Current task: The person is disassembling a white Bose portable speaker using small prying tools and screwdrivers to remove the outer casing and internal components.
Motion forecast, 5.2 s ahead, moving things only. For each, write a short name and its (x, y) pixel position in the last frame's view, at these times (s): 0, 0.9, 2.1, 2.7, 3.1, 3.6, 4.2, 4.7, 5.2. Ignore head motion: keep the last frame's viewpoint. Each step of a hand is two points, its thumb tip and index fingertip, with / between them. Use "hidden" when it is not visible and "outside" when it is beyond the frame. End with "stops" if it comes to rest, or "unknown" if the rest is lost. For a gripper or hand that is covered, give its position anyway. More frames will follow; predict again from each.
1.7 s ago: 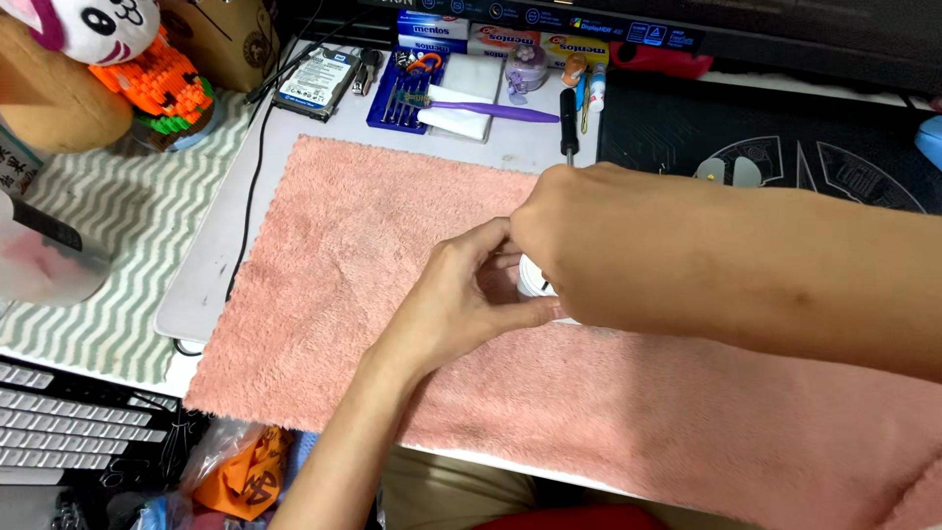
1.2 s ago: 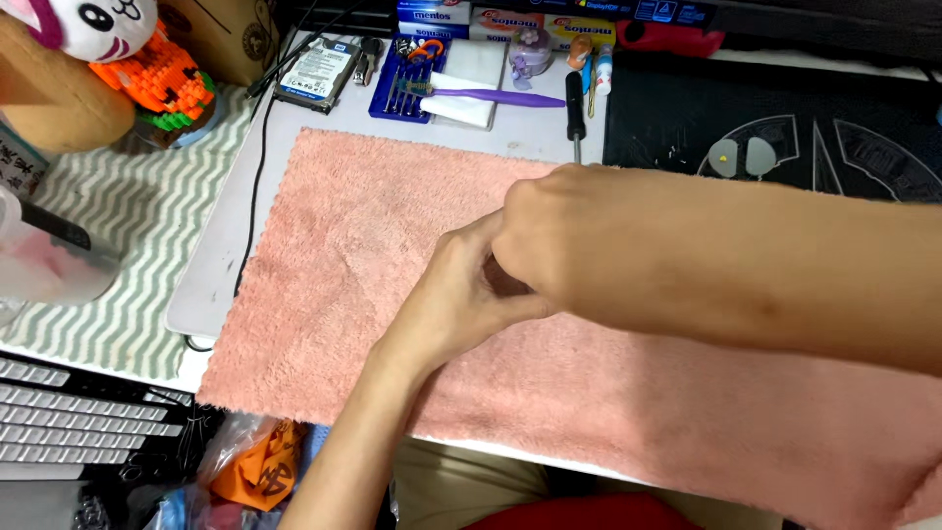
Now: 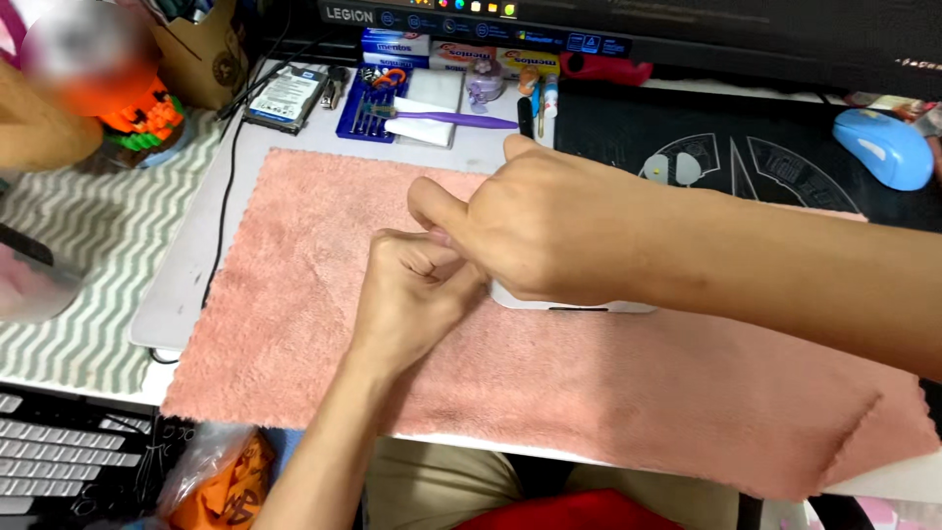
white portable speaker body: (571, 302) (571, 302) (587, 300) (590, 295) (582, 300) (589, 290) (548, 299) (588, 295) (590, 293)
white oval speaker cover plate: hidden (542, 279) (587, 283) (592, 263) (495, 271) (592, 264) (498, 267) (593, 264) (592, 275)
left hand: (487, 256)/(426, 298) (520, 253)/(508, 234) (527, 307)/(489, 212) (528, 303)/(489, 217) (532, 302)/(502, 222) (530, 300)/(516, 246) (531, 298)/(515, 247) (529, 292)/(518, 247) (519, 304)/(508, 253)
right hand: (500, 247)/(461, 233) (518, 227)/(520, 244) (513, 258)/(539, 248) (521, 232)/(534, 248) (498, 267)/(530, 268) (532, 240)/(541, 258) (559, 272)/(548, 266) (535, 227)/(548, 249) (516, 266)/(532, 245)

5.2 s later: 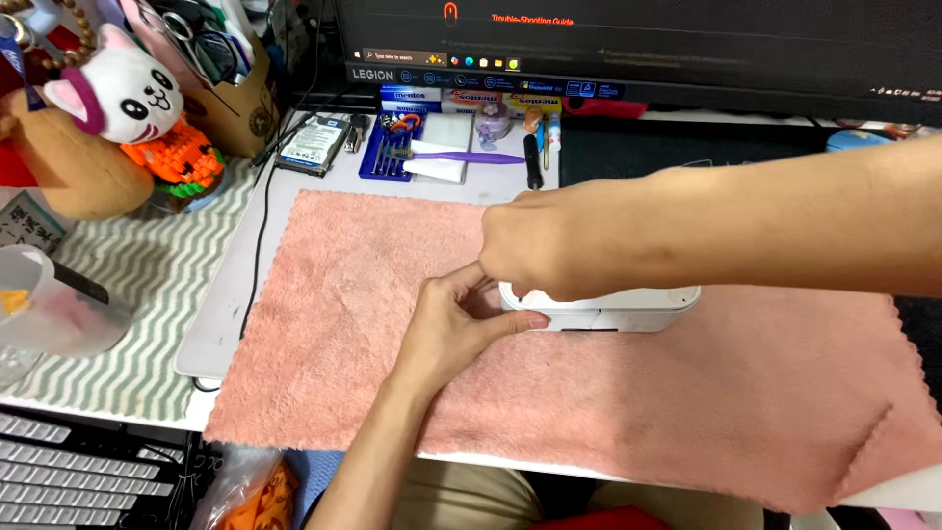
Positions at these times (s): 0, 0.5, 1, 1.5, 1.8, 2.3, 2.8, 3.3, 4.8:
white portable speaker body: (598, 318) (596, 320) (601, 322) (599, 320) (598, 320) (599, 319) (598, 317) (599, 310) (594, 283)
white oval speaker cover plate: (599, 300) (598, 298) (626, 301) (601, 300) (603, 299) (626, 297) (601, 273) (612, 250) (675, 171)
thin metal precision screwdriver: (520, 295) (521, 294) (522, 296) (524, 298) (525, 297) (527, 295) (640, 225) (738, 312) (759, 327)
left hand: (531, 330)/(520, 282) (538, 328)/(521, 276) (542, 318)/(521, 281) (546, 321)/(531, 262) (546, 320)/(530, 262) (549, 313)/(526, 254) (559, 315)/(535, 247) (570, 287)/(537, 216) (606, 181)/(622, 166)
right hand: (527, 295)/(542, 274) (515, 299)/(554, 273) (508, 281)/(539, 287) (528, 297)/(573, 278) (530, 282)/(564, 282) (531, 292)/(559, 287) (628, 259)/(641, 262) (747, 300)/(742, 283) (660, 190)/(667, 152)

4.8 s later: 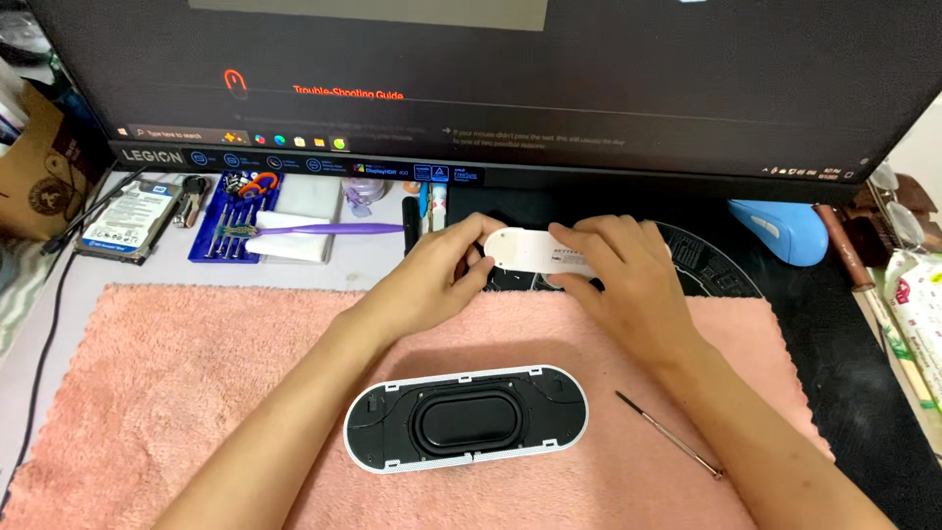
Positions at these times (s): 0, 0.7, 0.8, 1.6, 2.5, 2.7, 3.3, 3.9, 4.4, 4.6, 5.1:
white oval speaker cover plate: (567, 252) (569, 253) (570, 252) (525, 250) (562, 313) (547, 305) (536, 294) (463, 274) (440, 281) (435, 289) (427, 286)
left hand: (490, 263)/(509, 243) (495, 269)/(505, 226) (499, 268)/(506, 222) (523, 246)/(527, 246) (511, 228)/(527, 242) (505, 230)/(518, 198) (499, 216)/(523, 198) (461, 192)/(498, 230) (475, 217)/(482, 283) (479, 223)/(484, 288) (472, 222)/(526, 238)
right hand: (552, 272)/(555, 230) (561, 264)/(555, 234) (559, 266)/(559, 233) (539, 273)/(530, 270) (505, 262)/(520, 252) (501, 240)/(514, 233) (506, 228)/(497, 216) (475, 208)/(485, 217) (509, 254)/(509, 258) (520, 254)/(505, 246) (375, 523)/(356, 399)

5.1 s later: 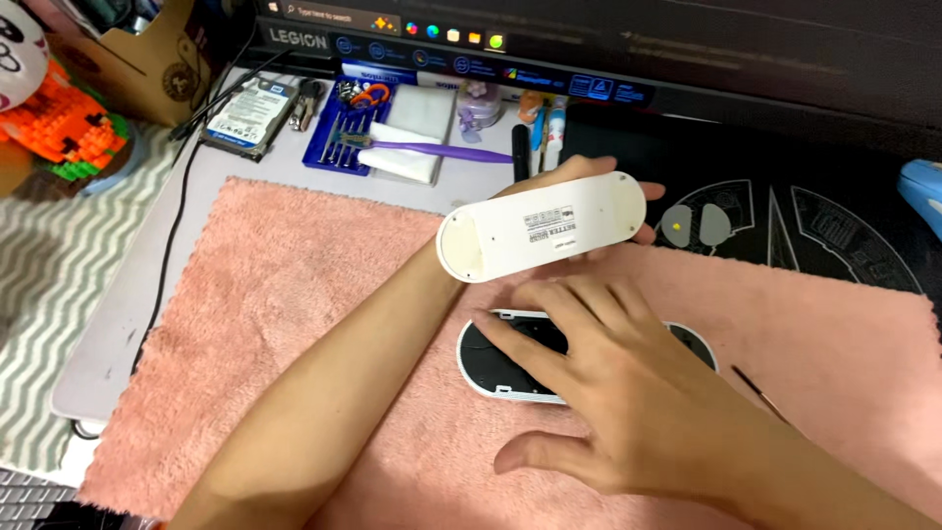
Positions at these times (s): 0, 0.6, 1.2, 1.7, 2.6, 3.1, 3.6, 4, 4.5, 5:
white oval speaker cover plate: (542, 227) (543, 211) (563, 234) (621, 221) (621, 263) (618, 265) (619, 267) (617, 269) (615, 269) (626, 269)
thin metal precision screwdriver: (762, 396) (769, 404) (775, 412) (744, 362) (688, 273) (683, 284) (678, 289) (682, 283) (699, 271) (720, 258)
left hand: (612, 161)/(661, 190) (595, 127)/(662, 148) (652, 169)/(647, 209) (669, 238)/(663, 198) (649, 309)/(668, 250) (648, 307)/(667, 250) (646, 303)/(666, 248) (640, 304)/(663, 254) (641, 307)/(661, 257) (646, 309)/(675, 253)
right hand: (495, 449)/(484, 326) (540, 434)/(552, 379) (798, 432)/(793, 432) (781, 282)/(759, 280) (679, 281)/(681, 272) (674, 290)/(664, 284) (667, 299)/(657, 293) (671, 292)/(670, 280) (666, 298)/(657, 288) (702, 258)/(705, 250)

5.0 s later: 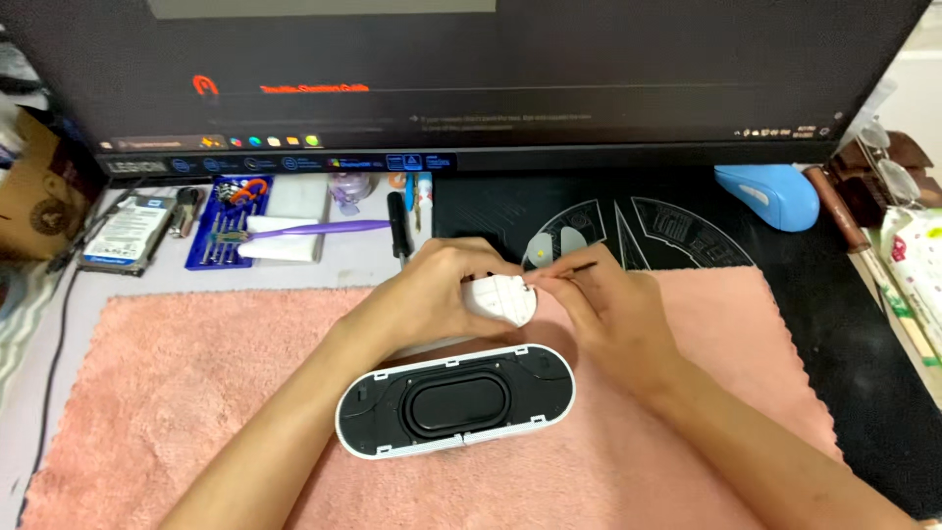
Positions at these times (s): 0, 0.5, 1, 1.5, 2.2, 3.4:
white oval speaker cover plate: (490, 300) (491, 306) (491, 306) (442, 286) (445, 293) (445, 296)
thin metal precision screwdriver: (562, 274) (543, 273) (557, 258) (589, 271) (564, 281) (562, 280)
left hand: (515, 333)/(528, 277) (510, 338)/(524, 290) (512, 339)/(528, 288) (509, 263)/(519, 237) (497, 225)/(516, 257) (503, 228)/(519, 257)
right hand: (544, 278)/(545, 270) (530, 278)/(532, 274) (542, 261)/(542, 259) (565, 259)/(549, 245) (548, 272)/(533, 266) (546, 275)/(529, 270)

